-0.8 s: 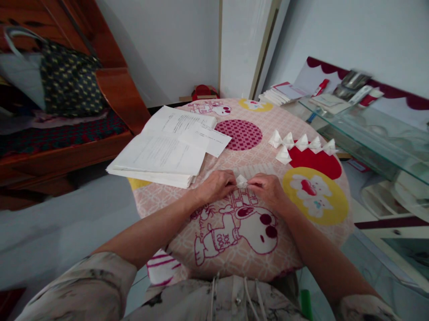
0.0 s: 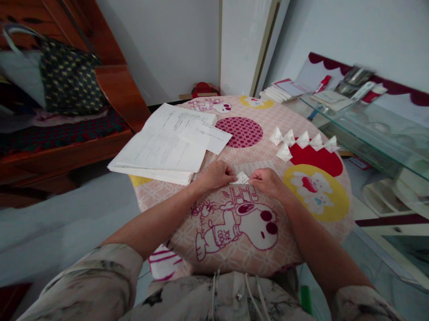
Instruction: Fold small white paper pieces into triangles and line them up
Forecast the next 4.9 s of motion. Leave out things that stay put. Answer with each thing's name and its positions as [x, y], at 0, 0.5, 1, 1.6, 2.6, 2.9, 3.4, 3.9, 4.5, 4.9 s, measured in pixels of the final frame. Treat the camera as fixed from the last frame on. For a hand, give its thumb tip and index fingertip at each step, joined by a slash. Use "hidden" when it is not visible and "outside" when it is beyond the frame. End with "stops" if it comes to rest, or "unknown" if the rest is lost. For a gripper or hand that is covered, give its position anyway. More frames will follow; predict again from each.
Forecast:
left hand: [234, 179]/[229, 184] [234, 178]/[231, 183] [233, 178]/[229, 182] [234, 182]/[242, 188] [233, 182]/[242, 188] [234, 179]/[239, 182] [232, 179]/[239, 180] [229, 177]/[238, 181] [226, 174]/[239, 180] [235, 174]/[238, 170]
right hand: [250, 181]/[251, 185] [249, 179]/[251, 183] [249, 179]/[251, 183] [250, 179]/[252, 183] [252, 174]/[250, 173] [244, 180]/[241, 178] [240, 181]/[240, 180] [235, 181]/[239, 180] [240, 182]/[240, 181] [252, 172]/[248, 173]

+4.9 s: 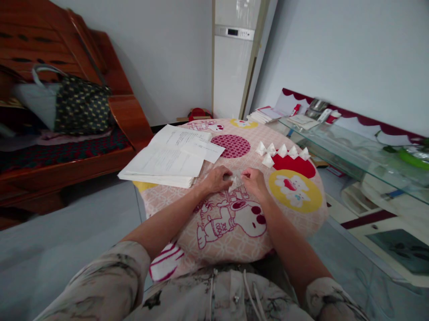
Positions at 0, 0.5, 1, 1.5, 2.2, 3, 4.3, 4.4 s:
small folded white paper piece: [235, 183] [233, 184] [232, 184] [237, 175] [236, 179] [238, 174] stops
left hand: [229, 180]/[231, 176] [230, 170]/[231, 177] [228, 164]/[233, 174] [239, 180]/[239, 174] [238, 176]/[233, 180] stops
right hand: [243, 178]/[240, 179] [241, 187]/[235, 182] [236, 189]/[232, 180] [239, 180]/[240, 180] [234, 182]/[239, 189] [241, 178]/[243, 184] [245, 173]/[246, 178] [246, 173]/[246, 178]

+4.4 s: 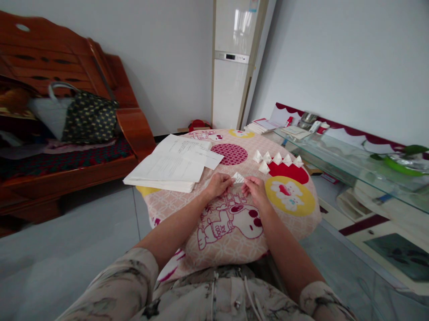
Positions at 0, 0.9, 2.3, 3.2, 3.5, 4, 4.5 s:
small folded white paper piece: [238, 178] [237, 179] [236, 182] [235, 185] [236, 188] [239, 183] [241, 182]
left hand: [236, 179]/[231, 188] [237, 181]/[230, 189] [239, 182]/[239, 183] [239, 180]/[236, 185] [238, 182]/[237, 186] [240, 189]/[239, 181] [237, 183]/[238, 182]
right hand: [243, 178]/[244, 183] [242, 179]/[243, 184] [242, 181]/[239, 179] [240, 182]/[238, 178] [241, 183]/[239, 179] [241, 183]/[242, 173] [245, 181]/[244, 173]

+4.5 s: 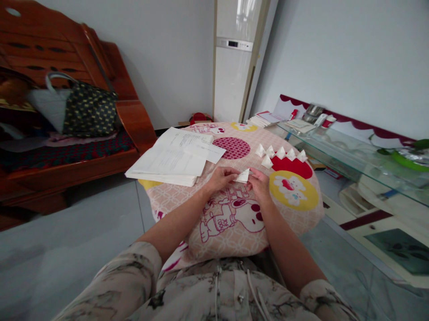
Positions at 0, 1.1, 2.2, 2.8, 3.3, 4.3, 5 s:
right hand: [247, 175]/[247, 167] [246, 177]/[246, 175] [243, 179]/[244, 178] [243, 176]/[243, 178] [243, 176]/[244, 179] [242, 176]/[240, 177] [246, 176]/[245, 167]

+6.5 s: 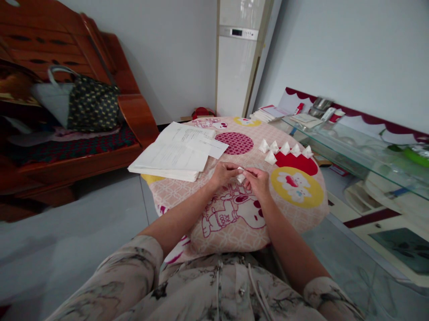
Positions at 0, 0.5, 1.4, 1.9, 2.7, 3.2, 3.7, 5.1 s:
left hand: [244, 171]/[242, 171] [243, 168]/[239, 173] [246, 176]/[241, 177] [244, 177]/[242, 170] [240, 170]/[247, 167] [244, 171]/[240, 174] [243, 173]/[236, 178] [243, 169]/[234, 176]
right hand: [242, 171]/[242, 171] [248, 166]/[247, 174] [242, 175]/[245, 180] [241, 175]/[243, 181] [246, 171]/[247, 178] stops

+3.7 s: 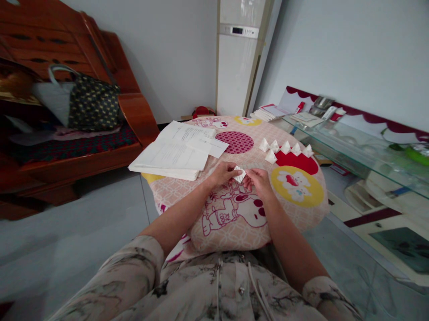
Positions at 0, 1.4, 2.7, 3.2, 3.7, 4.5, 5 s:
left hand: [243, 172]/[236, 177] [244, 168]/[234, 175] [237, 180]/[237, 183] [233, 177]/[232, 179] stops
right hand: [244, 169]/[246, 178] [244, 172]/[246, 178] [245, 180]/[243, 182] [244, 177]/[245, 180] stops

